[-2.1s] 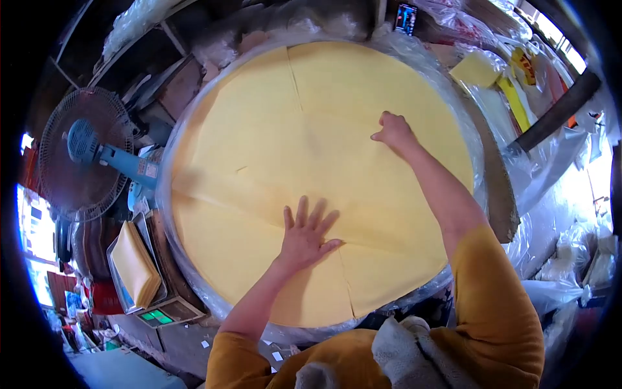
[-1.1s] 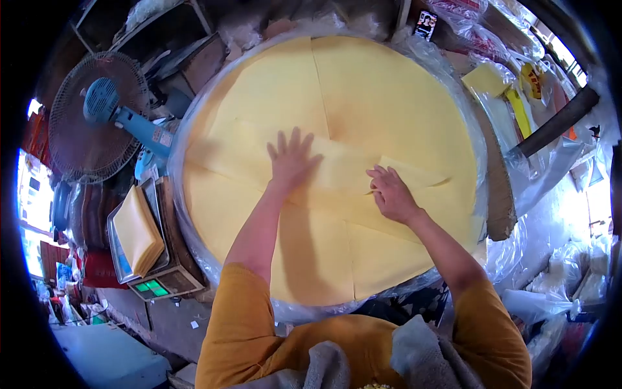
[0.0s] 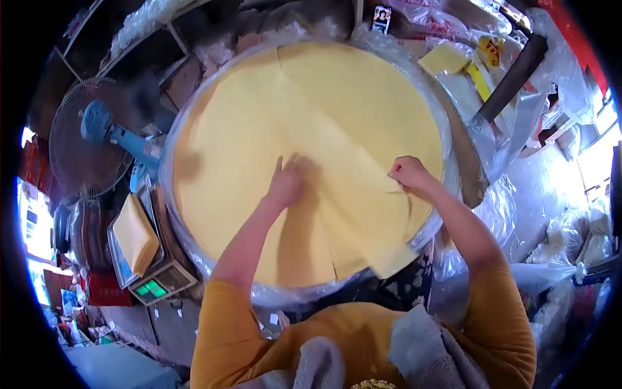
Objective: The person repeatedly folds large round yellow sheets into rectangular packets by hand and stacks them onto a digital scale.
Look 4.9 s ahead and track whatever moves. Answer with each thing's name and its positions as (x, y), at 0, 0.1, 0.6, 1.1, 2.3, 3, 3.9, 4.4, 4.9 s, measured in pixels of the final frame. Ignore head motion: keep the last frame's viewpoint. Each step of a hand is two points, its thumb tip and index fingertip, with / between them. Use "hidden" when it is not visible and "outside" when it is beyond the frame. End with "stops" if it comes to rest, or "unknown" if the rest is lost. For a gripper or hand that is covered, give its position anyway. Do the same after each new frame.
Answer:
yellow sheet: (335, 170) (334, 178) (329, 178) (337, 167) (328, 191) (321, 191) (318, 187) stops
left hand: (304, 183)/(311, 165) (292, 196)/(305, 176) (315, 237)/(321, 205) (307, 206)/(313, 198) (305, 247)/(302, 232) (337, 247)/(323, 224) unknown
right hand: (391, 175)/(395, 177) (383, 177)/(385, 173) (352, 195)/(354, 176) (381, 197)/(366, 194) (369, 211)/(373, 210) (360, 236)/(371, 218) (351, 210)/(356, 200) (349, 207)/(360, 201) (353, 199)/(358, 197)

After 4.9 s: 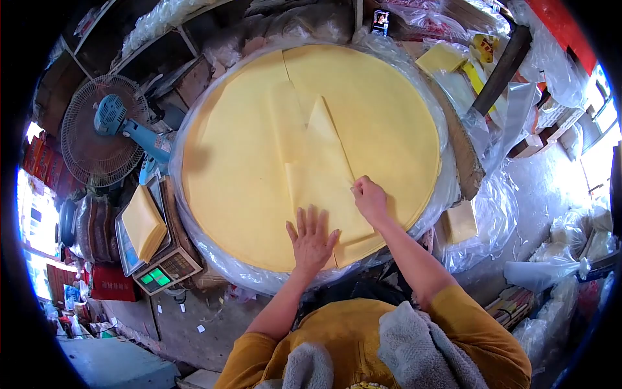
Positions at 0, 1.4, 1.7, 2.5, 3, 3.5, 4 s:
yellow sheet: (320, 175) (315, 169) (312, 162) (316, 189) (318, 188) (321, 188) (323, 203)
left hand: (335, 232)/(323, 212) (279, 145)/(276, 144) (278, 146)/(276, 143) (307, 211)/(288, 193) (313, 217)/(291, 197) (304, 237)/(311, 215) (286, 231)/(293, 214)
right hand: (353, 188)/(358, 187) (331, 134)/(334, 129) (335, 134)/(333, 131) (339, 164)/(345, 157) (340, 169)/(344, 157) (353, 182)/(334, 171) (366, 212)/(346, 200)

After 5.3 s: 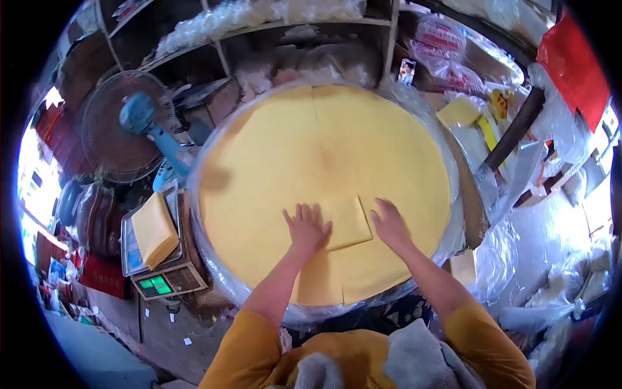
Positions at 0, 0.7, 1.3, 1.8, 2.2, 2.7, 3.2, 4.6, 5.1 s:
yellow sheet: (342, 224) (299, 242) (151, 227) stops
yellow sheet: (326, 175) (326, 175) (326, 175) (326, 175) (322, 201) (327, 196) (321, 195) (326, 168) (321, 186)
left hand: (328, 224)/(315, 204) (276, 275)/(255, 249) (144, 247)/(136, 232) (207, 270)/(202, 257) (273, 304)/(278, 295) (287, 311)/(293, 303) (301, 306)/(304, 292) (292, 256)/(275, 240) (243, 247)/(211, 244)
right hand: (372, 212)/(378, 198) (329, 262)/(328, 249) (359, 286)/(357, 278) (332, 289)/(334, 286) (323, 303)/(322, 296) (323, 301)/(324, 297) (324, 278)/(326, 275) (296, 211)/(296, 208) (428, 230)/(422, 224)

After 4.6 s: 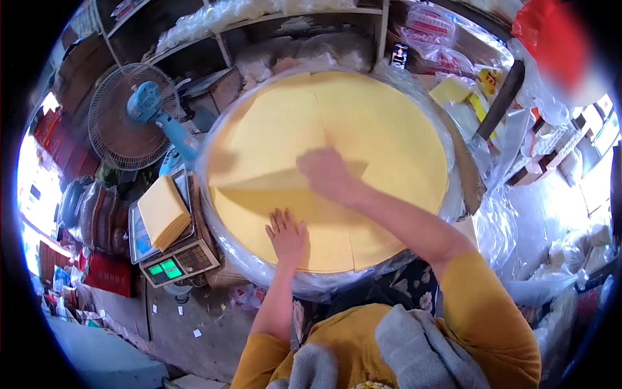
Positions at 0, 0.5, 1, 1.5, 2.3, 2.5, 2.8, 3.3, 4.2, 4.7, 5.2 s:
yellow sheet: (328, 146) (319, 161) (348, 133) (358, 158) (342, 166) (342, 166) (358, 156) (351, 154) (342, 157) (353, 147) (349, 148)
left hand: (302, 225)/(285, 211) (255, 220)/(223, 219) (297, 195)/(305, 179) (283, 237)/(293, 222) (326, 201)/(316, 184) (337, 204)/(325, 187) unknown
right hand: (308, 173)/(308, 171) (429, 187)/(423, 182) (388, 198)/(376, 180) (390, 221)/(383, 215) (390, 190)/(395, 188) (390, 190)/(392, 185) (364, 207)/(360, 195) (412, 192)/(412, 179) (410, 196)/(411, 183) (393, 192)/(393, 176) (418, 148)/(414, 133)

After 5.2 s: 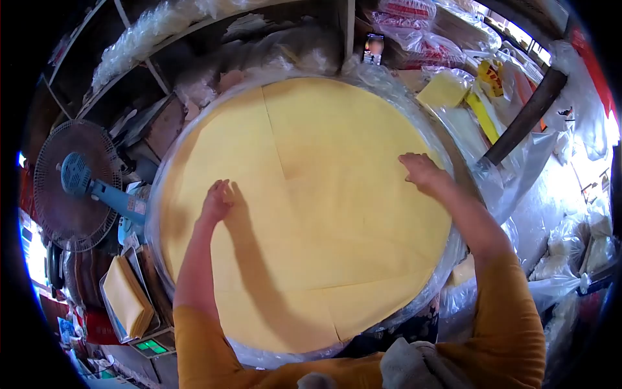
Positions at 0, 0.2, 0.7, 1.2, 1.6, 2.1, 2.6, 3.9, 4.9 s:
yellow sheet: (311, 229) (316, 232) (312, 243) (300, 246) (300, 250) (308, 248) (313, 248) (327, 241) (343, 233)
left hand: (231, 200)/(228, 185) (231, 202)/(227, 177) (219, 192)/(217, 182) (209, 225)/(210, 215) (249, 220)/(247, 201) (284, 227)/(270, 203) (243, 235)/(227, 215) (297, 301)/(304, 278) (317, 291)/(304, 275)
right hand: (408, 179)/(402, 159) (413, 182)/(413, 166) (434, 192)/(431, 178) (445, 224)/(426, 214) (442, 230)/(422, 220) (343, 238)/(333, 215) (391, 228)/(387, 208) (380, 270)/(362, 256) (377, 264)/(389, 253)

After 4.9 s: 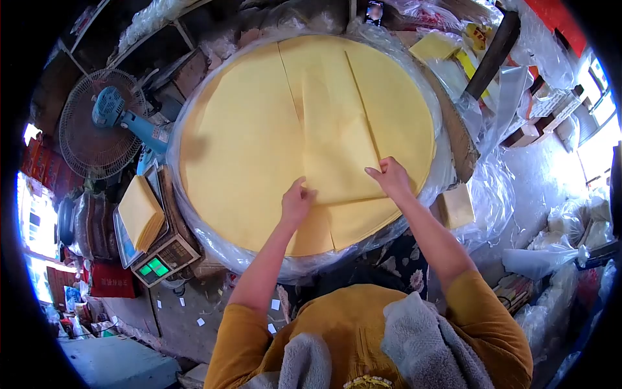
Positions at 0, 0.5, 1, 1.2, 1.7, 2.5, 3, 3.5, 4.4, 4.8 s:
yellow sheet: (340, 141) (342, 135) (341, 137) (337, 145) (337, 142) (334, 140) (338, 145) (341, 157) (340, 158) (345, 173)
left hand: (315, 192)/(305, 179) (315, 193)/(306, 178) (316, 193)/(307, 179) (314, 205)/(305, 190) (342, 199)/(334, 176) (304, 123)/(298, 112) (301, 121)/(300, 119) (334, 193)/(324, 166) (323, 207)/(337, 184) (306, 199)/(315, 183)
right hand: (369, 171)/(381, 165) (370, 154)/(378, 154) (369, 148)/(375, 146) (369, 160)/(371, 153) (369, 165)/(367, 144) (360, 110)/(365, 103) (357, 111)/(357, 107) (371, 153)/(378, 142) (376, 173)/(362, 162) (380, 178)/(370, 169)

